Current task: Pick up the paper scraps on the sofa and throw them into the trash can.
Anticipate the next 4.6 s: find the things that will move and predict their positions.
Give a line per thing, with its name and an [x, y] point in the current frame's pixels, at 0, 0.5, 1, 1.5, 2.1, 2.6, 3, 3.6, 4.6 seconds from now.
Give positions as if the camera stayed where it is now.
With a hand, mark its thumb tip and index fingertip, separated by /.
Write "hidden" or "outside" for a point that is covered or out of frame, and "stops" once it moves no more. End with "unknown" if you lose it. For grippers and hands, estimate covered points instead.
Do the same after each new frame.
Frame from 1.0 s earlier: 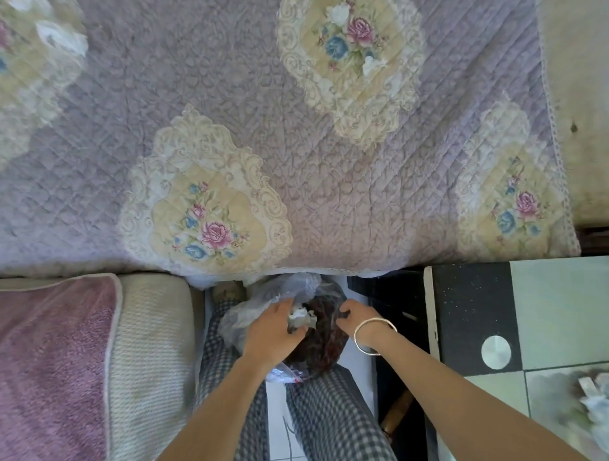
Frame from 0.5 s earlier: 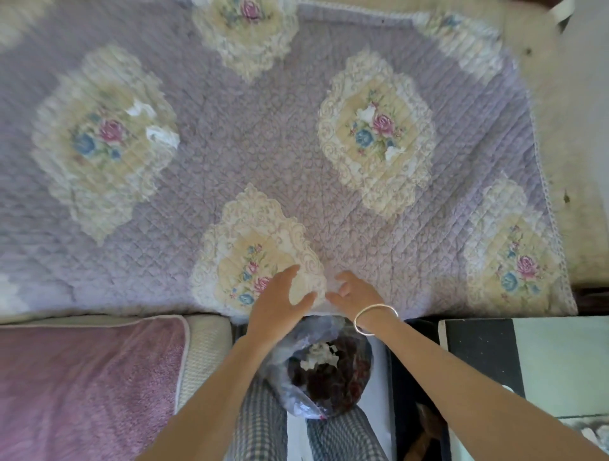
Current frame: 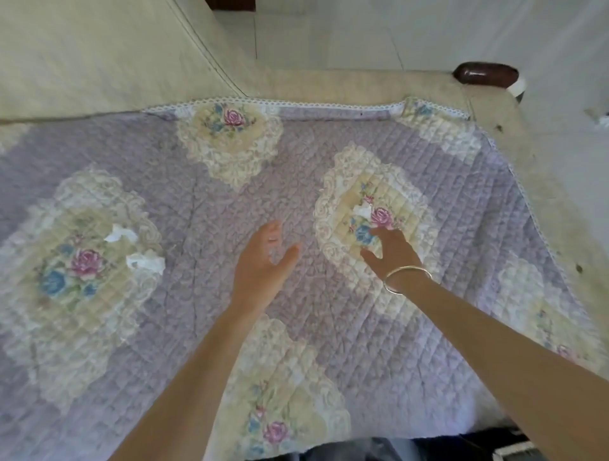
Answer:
small white paper scrap: [363, 210] [363, 210] [322, 211] [230, 206] hidden hidden hidden hidden hidden
squarish white paper scrap: hidden hidden hidden outside outside outside [78, 285] [250, 423] outside
left hand: [298, 241]/[280, 216] [266, 234]/[257, 216] [179, 247]/[152, 232] [150, 249]/[142, 242] outside outside [62, 266]/[76, 267] [246, 408]/[252, 403] outside
right hand: [361, 248]/[369, 227] [374, 212]/[374, 195] [320, 210]/[319, 207] [221, 202]/[224, 210] [33, 277]/[75, 266] [58, 277]/[78, 264] [92, 254]/[99, 266] [329, 417]/[356, 453] outside

